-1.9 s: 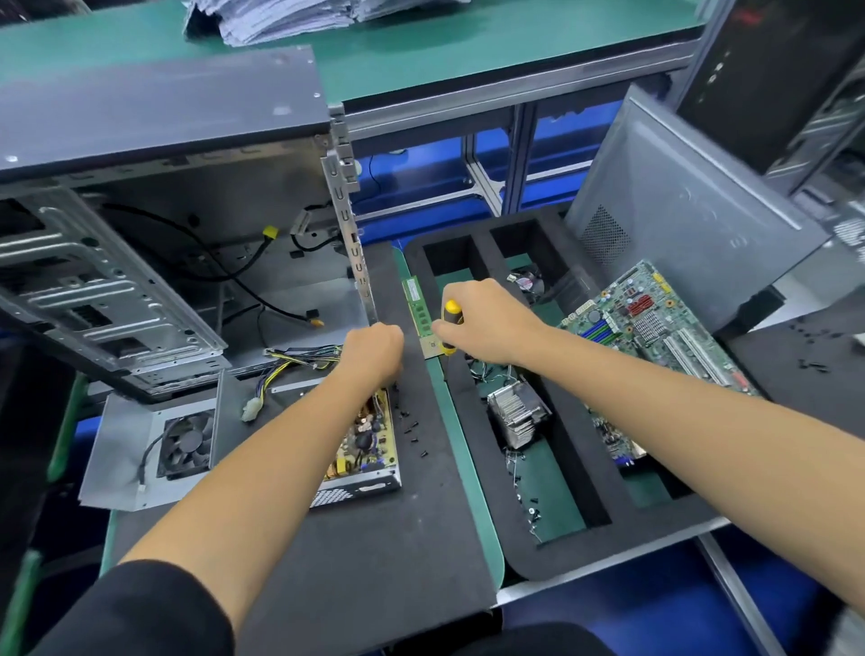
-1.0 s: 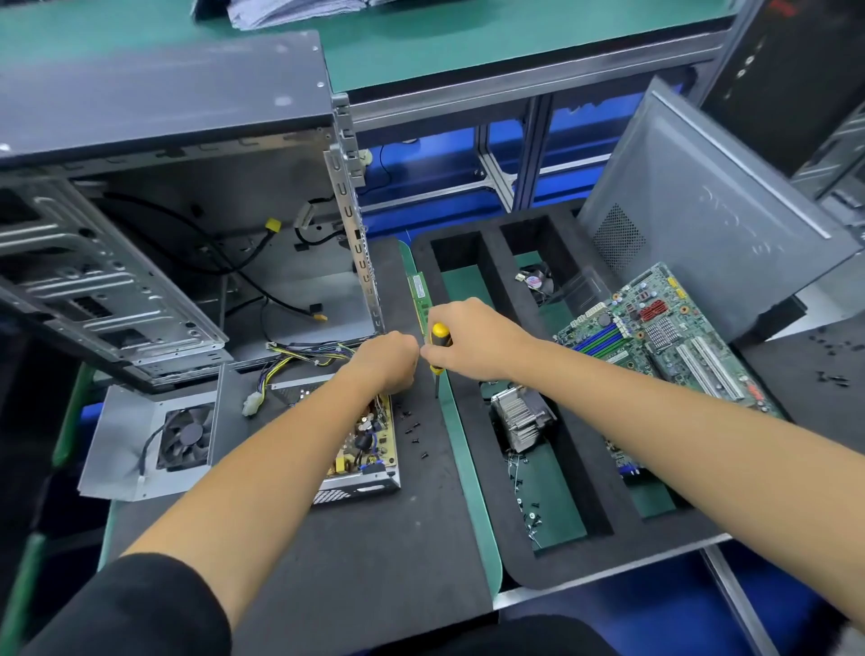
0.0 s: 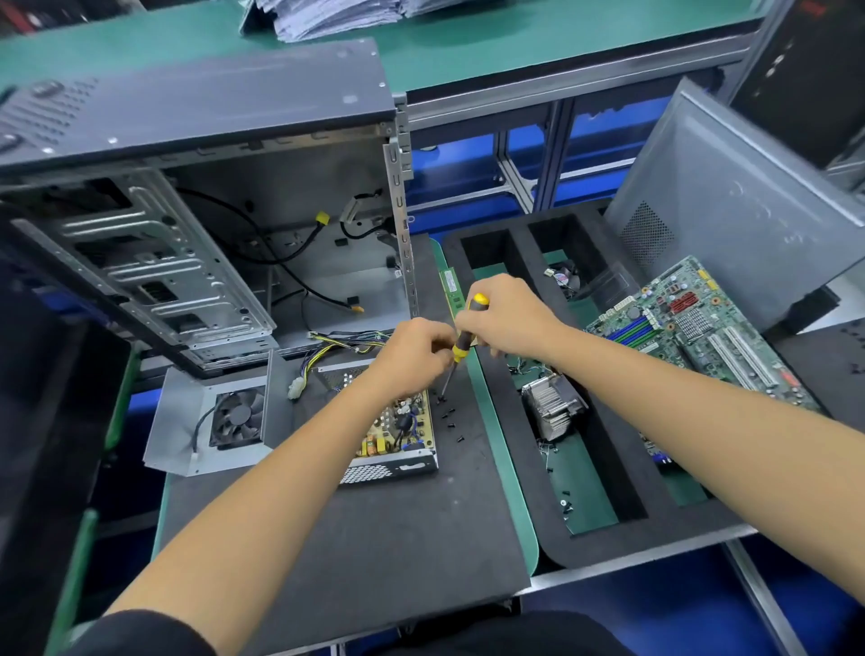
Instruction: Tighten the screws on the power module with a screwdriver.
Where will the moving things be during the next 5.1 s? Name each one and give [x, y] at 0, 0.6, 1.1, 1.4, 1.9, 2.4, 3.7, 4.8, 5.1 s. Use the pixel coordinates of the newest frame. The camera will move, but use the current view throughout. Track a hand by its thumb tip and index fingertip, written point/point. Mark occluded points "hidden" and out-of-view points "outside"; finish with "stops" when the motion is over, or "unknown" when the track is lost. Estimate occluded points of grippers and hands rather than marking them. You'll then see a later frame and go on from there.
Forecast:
yellow and black screwdriver: [464, 341] [395, 307] [398, 307] [405, 313] [412, 314] [414, 320] [455, 329] [465, 352] [461, 347]
left hand: [445, 354]/[454, 357] [377, 369]/[380, 360] [377, 360]/[384, 364] [388, 366]/[391, 369] [399, 377]/[402, 360] [407, 382]/[408, 360] [420, 365]/[435, 351] [417, 336]/[423, 337] [410, 347]/[417, 351]
right hand: [465, 319]/[481, 324] [398, 273]/[415, 285] [402, 275]/[414, 286] [408, 282]/[420, 294] [414, 284]/[427, 294] [415, 295]/[425, 302] [448, 314]/[462, 314] [454, 339]/[474, 335] [451, 333]/[469, 330]

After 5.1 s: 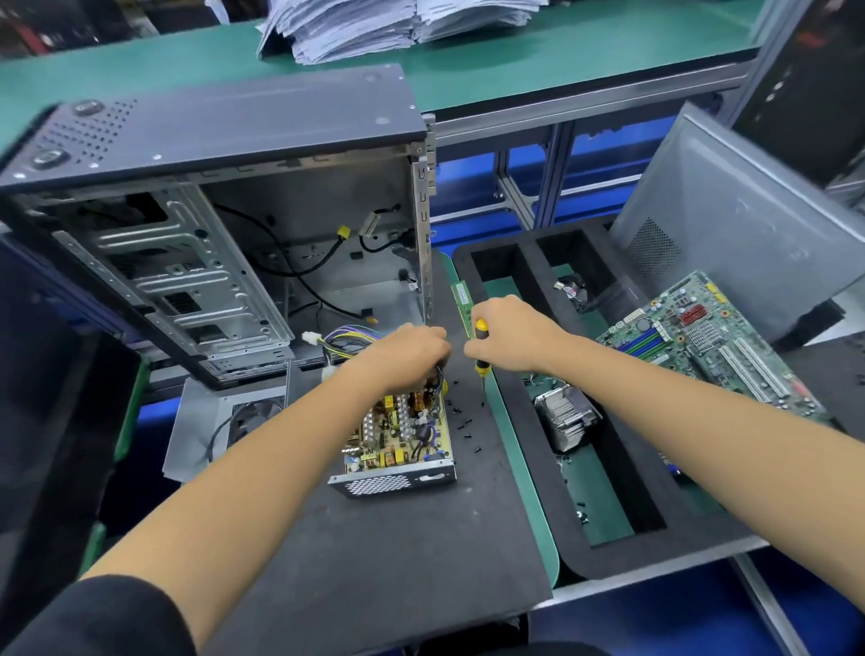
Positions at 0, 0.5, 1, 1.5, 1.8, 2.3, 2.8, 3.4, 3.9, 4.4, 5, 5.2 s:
yellow and black screwdriver: [482, 357] [446, 348] [438, 347] [440, 346] [440, 348] [434, 346] [431, 353] hidden hidden [444, 360] stops
left hand: [429, 358]/[436, 361] [412, 382]/[383, 384] [423, 401]/[425, 384] [410, 396]/[401, 402] [413, 396]/[426, 374] [424, 382]/[404, 394] [424, 384]/[407, 393] [424, 383]/[407, 394] [424, 386]/[410, 394] [425, 384]/[408, 391] [427, 385]/[419, 381] [426, 384]/[409, 391]
right hand: [473, 343]/[490, 340] [442, 334]/[452, 335] [435, 339]/[444, 338] [436, 337]/[443, 337] [436, 338]/[443, 339] [427, 348]/[433, 346] [416, 345]/[432, 334] [439, 352]/[425, 342] [433, 345]/[431, 350] [445, 346]/[452, 341] [431, 346]/[448, 350] [438, 357]/[428, 350]

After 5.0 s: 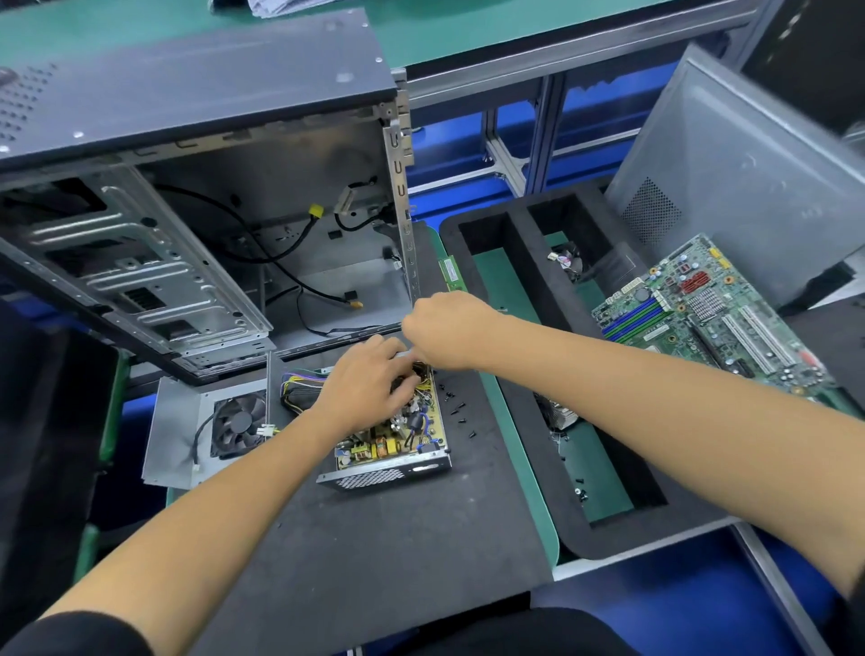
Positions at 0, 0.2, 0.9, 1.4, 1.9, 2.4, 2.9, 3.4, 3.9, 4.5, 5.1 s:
yellow and black screwdriver: [434, 345] [435, 344] [437, 343] [435, 342] [458, 321] [453, 328] [452, 331] [440, 335] [438, 348] [431, 343] [423, 345]
left hand: [416, 373]/[407, 368] [415, 372]/[398, 379] [414, 391]/[415, 363] [409, 388]/[388, 387] [432, 378]/[416, 368] [434, 370]/[423, 374] [438, 374]/[420, 379] [434, 373]/[416, 374] [413, 387]/[421, 362] [411, 371]/[396, 379] [410, 369]/[393, 380]
right hand: [418, 333]/[436, 336] [426, 343]/[415, 337] [441, 335]/[437, 334] [442, 333]/[435, 331] [467, 305]/[463, 308] [465, 309]/[459, 312] [461, 313]/[456, 316] [425, 320]/[444, 316] [429, 335]/[438, 332] [424, 334]/[433, 330] [415, 340]/[421, 332]

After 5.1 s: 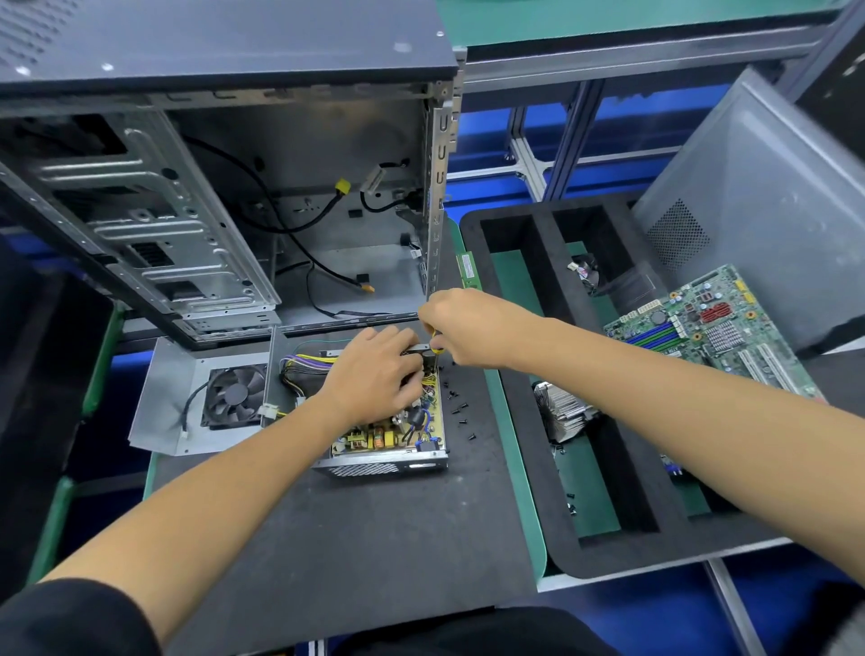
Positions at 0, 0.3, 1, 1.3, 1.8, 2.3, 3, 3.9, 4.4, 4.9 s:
yellow and black screwdriver: [437, 342] hidden hidden hidden hidden hidden [473, 346] [504, 327] [493, 315] [464, 321]
left hand: [419, 365]/[399, 373] [419, 364]/[401, 373] [418, 364]/[399, 374] [417, 364]/[399, 374] [418, 366]/[401, 376] [420, 366]/[403, 374] [422, 368]/[420, 366] [466, 367]/[464, 365] [455, 359]/[453, 363] [449, 355]/[442, 361]
right hand: [430, 336]/[437, 329] [442, 340]/[427, 339] [440, 340]/[435, 331] [423, 335]/[430, 322] [431, 339]/[429, 330] [432, 326]/[438, 330] [489, 316]/[488, 326] [529, 292]/[516, 302] [517, 278]/[505, 288] [461, 291]/[460, 295]

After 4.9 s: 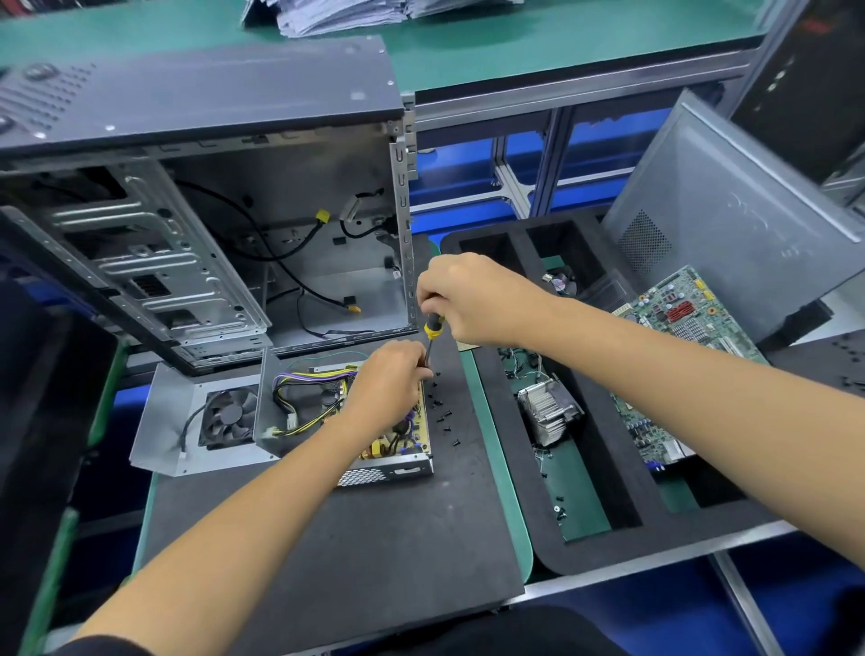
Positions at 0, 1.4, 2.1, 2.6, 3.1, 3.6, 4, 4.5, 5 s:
yellow and black screwdriver: [432, 327] [419, 347] [413, 352] [409, 352] [412, 356] [409, 353] [410, 352] [413, 351] [422, 330]
left hand: [428, 364]/[421, 370] [404, 372]/[390, 383] [399, 373]/[383, 385] [398, 374]/[383, 385] [398, 372]/[384, 385] [399, 373]/[386, 383] [399, 373]/[384, 384] [399, 372]/[388, 380] [431, 390]/[411, 382]
right hand: [427, 300]/[428, 304] [417, 327]/[421, 334] [417, 334]/[412, 339] [416, 332]/[409, 337] [421, 339]/[412, 344] [422, 334]/[412, 343] [419, 335]/[411, 340] [417, 333]/[413, 339] [418, 304]/[422, 313]

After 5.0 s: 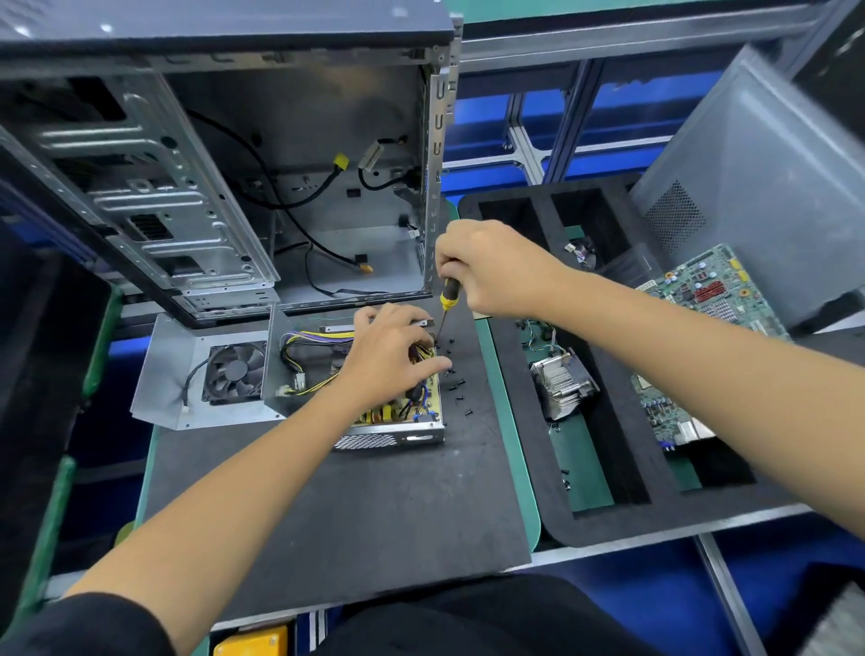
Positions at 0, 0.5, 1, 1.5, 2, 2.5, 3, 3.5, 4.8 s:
yellow and black screwdriver: [449, 295] [443, 301] [447, 296] [449, 292] [448, 296] [441, 306] [433, 314] stops
left hand: [449, 359]/[427, 350] [436, 352]/[421, 354] [435, 345]/[425, 347] [437, 346]/[424, 347] [444, 356]/[426, 341] [419, 345]/[406, 351] stops
right hand: [447, 266]/[450, 276] [440, 274]/[445, 287] [440, 265]/[447, 276] [449, 253]/[448, 266] [450, 256]/[451, 268] [440, 277]/[443, 285] [423, 285]/[430, 290] [425, 298]/[425, 301] [447, 310]/[434, 303]

